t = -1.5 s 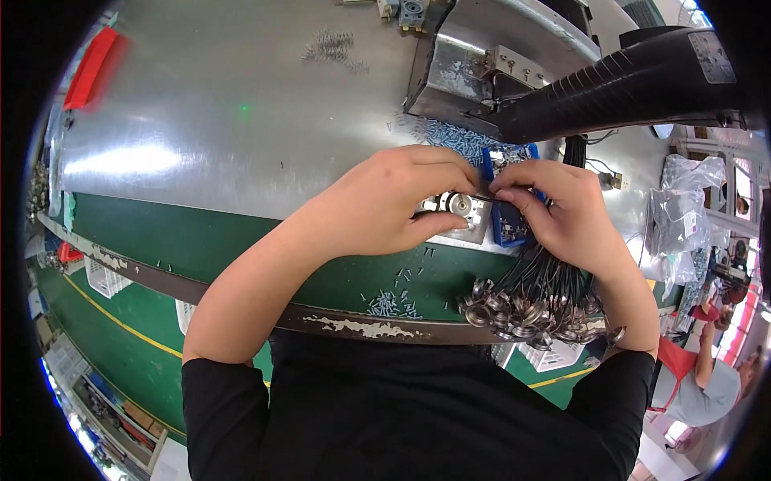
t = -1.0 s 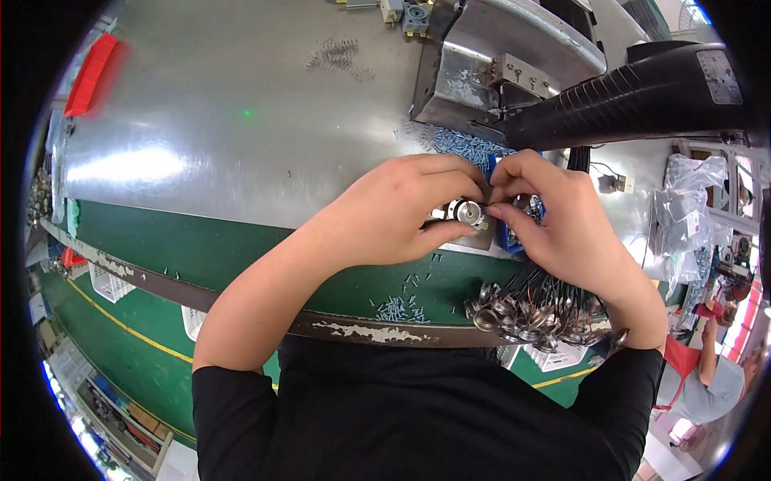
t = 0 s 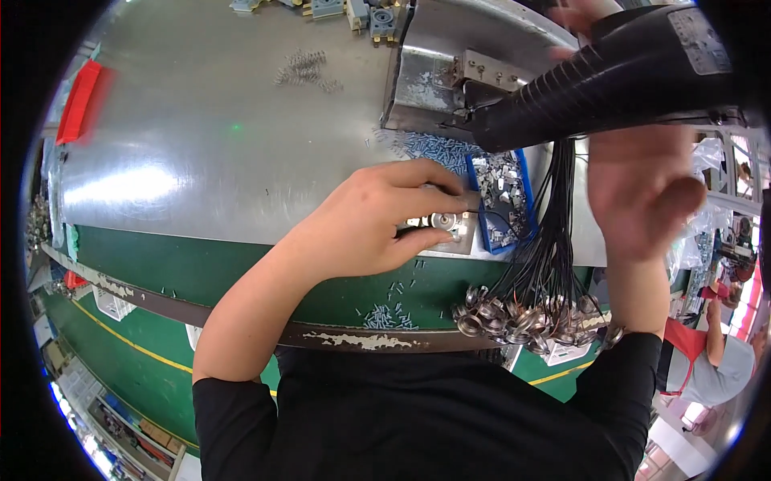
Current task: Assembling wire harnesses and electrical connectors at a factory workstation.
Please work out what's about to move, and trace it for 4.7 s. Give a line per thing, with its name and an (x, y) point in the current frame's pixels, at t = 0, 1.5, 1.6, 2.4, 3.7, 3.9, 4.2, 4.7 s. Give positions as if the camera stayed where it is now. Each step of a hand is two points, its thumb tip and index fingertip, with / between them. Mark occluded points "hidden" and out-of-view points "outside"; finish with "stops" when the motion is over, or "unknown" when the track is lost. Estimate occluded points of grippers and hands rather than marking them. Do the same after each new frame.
black electric screwdriver: (608, 79) (659, 71) (653, 123) (613, 233) (666, 61) (651, 50) (642, 47) (650, 46)
thermostat assembly with metal disc and black lead: (443, 220) (457, 225) (453, 223) (459, 222) (450, 223) stops

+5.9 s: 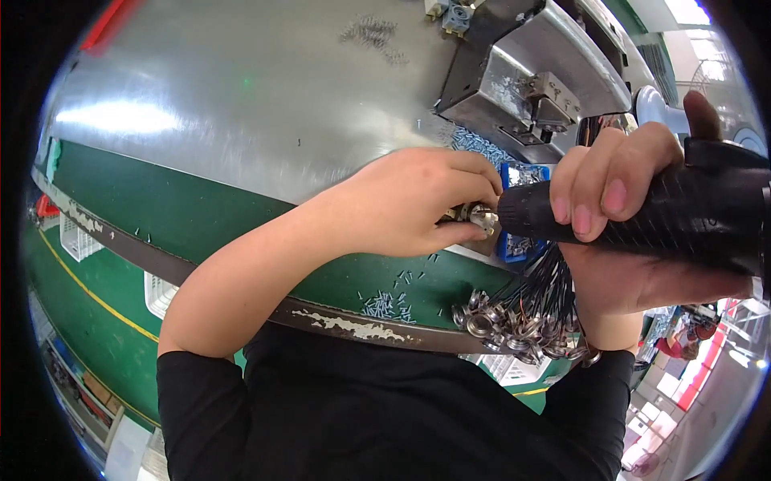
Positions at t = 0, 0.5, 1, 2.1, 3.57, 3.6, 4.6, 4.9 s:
black electric screwdriver: (644, 213) (626, 224) (618, 239) (674, 121) stops
thermostat assembly with metal disc and black lead: (479, 216) (478, 217) (477, 214) (472, 238) (470, 329) (471, 329) hidden hidden
round metal sensor with black lead: hidden hidden hidden hidden hidden hidden (527, 280) (484, 215)
left hand: (472, 234)/(481, 208) (476, 235)/(479, 208) (476, 233)/(479, 209) (462, 250)/(478, 233) (452, 329)/(486, 316) (452, 330)/(484, 317) (509, 336)/(565, 268) (503, 231)/(500, 199)
right hand: (732, 330)/(678, 58) (706, 359)/(663, 78) (675, 392)/(642, 174) (685, 179)/(662, 130) (673, 112)/(651, 121) (664, 108)/(643, 120) (572, 264)/(574, 253) (526, 226)/(526, 207)

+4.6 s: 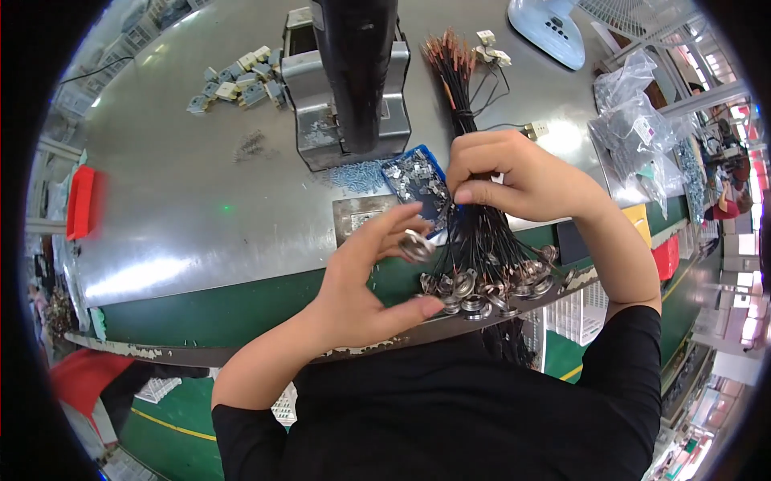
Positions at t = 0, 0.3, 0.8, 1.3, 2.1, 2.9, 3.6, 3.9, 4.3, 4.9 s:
round metal sensor with black lead: (416, 247) (341, 222) (329, 220) (342, 202) (363, 254) (394, 202) (393, 197) (405, 205) (398, 185) (346, 188)
left hand: (437, 299)/(431, 219) (350, 226)/(346, 205) (307, 210)/(315, 230) (342, 212)/(348, 191) (373, 292)/(370, 239) (382, 221)/(384, 195) (372, 203)/(391, 210) (382, 198)/(400, 206) (381, 185)/(396, 186) (351, 188)/(343, 173)
right hand: (460, 209)/(462, 198) (391, 207)/(386, 194) (381, 214)/(364, 208) (384, 205)/(376, 195) (390, 247)/(396, 229) (410, 198)/(411, 190) (417, 194)/(416, 181) (426, 196)/(427, 187) (425, 182)/(408, 169) (392, 187)/(345, 160)

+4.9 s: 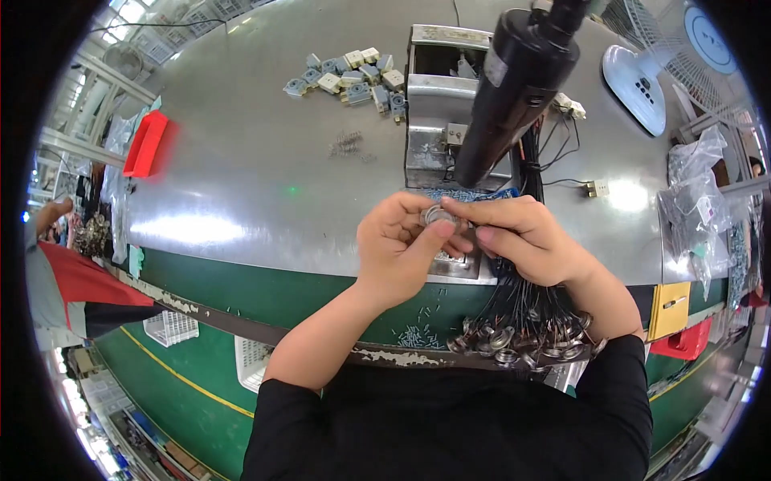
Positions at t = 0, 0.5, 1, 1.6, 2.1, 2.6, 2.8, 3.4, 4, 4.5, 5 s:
round metal sensor with black lead: (438, 220) (438, 223) (523, 267) (467, 276) (501, 269) (495, 276) (501, 271) (518, 263) (516, 259) (511, 285) (501, 254)
grey thermostat body with brass terminals: (296, 88) (296, 88) (296, 87) (300, 192) (353, 245) (424, 249) (439, 249) (451, 254) (445, 251) stops
left hand: (443, 221)/(438, 204) (435, 226)/(437, 204) (291, 99)/(298, 79) (309, 206)/(290, 167) (370, 259)/(356, 212) (441, 252)/(455, 237) (453, 263)/(456, 232) (451, 273)/(456, 242) (399, 194)/(386, 158) (388, 191)/(390, 178) (450, 264)/(451, 248)
right hand: (483, 232)/(445, 193) (485, 235)/(448, 203) (526, 257)/(515, 239) (503, 243)/(496, 227) (515, 235)/(519, 227) (513, 234)/(520, 224) (520, 232)/(519, 223) (524, 242)/(513, 228) (528, 232)/(509, 223) (538, 265)/(518, 259) (525, 260)/(514, 242)

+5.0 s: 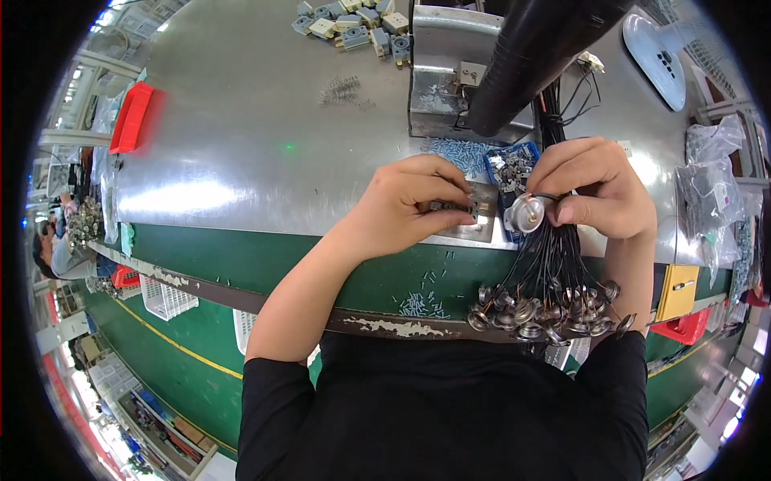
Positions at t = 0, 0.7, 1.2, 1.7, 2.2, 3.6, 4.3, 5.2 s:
black electric screwdriver: (542, 48) (542, 48) (542, 48) (542, 48) (542, 48) (542, 48) (556, 38) (577, 10)
round metal sensor with black lead: (526, 214) (460, 190) (466, 209) stops
left hand: (462, 223)/(464, 204) (465, 206)/(467, 156) (462, 227)/(471, 193) (464, 224)/(474, 196) (462, 224)/(474, 195) (460, 227)/(466, 196) (462, 224)/(478, 197) (463, 226)/(478, 201)
right hand: (557, 224)/(541, 202) (507, 197)/(496, 179) (512, 220)/(498, 210) (509, 219)/(494, 208) (514, 202)/(494, 195) (489, 205)/(487, 188) (591, 48)/outside unknown

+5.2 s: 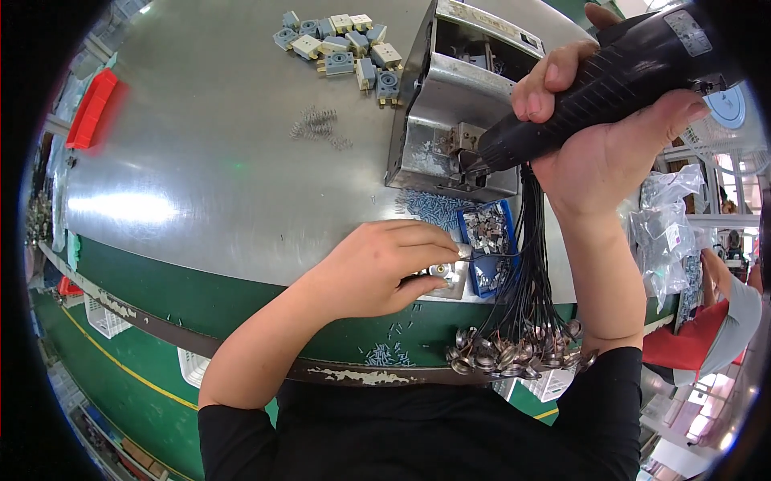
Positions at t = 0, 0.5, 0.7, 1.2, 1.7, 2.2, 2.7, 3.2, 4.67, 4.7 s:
black electric screwdriver: (596, 94) (596, 94) (597, 102) (580, 163) (591, 172) (597, 181) (597, 180) (592, 178) (587, 273) (588, 274)
right hand: (705, 90)/(575, 37) (702, 131)/(556, 17) (730, 186)/(569, 19) (735, 288)/(522, 40) (703, 239)/(509, 68) (716, 310)/(532, 52) (732, 297)/(529, 44) (703, 252)/(506, 67) (609, 372)/(459, 176) (606, 372)/(458, 179)

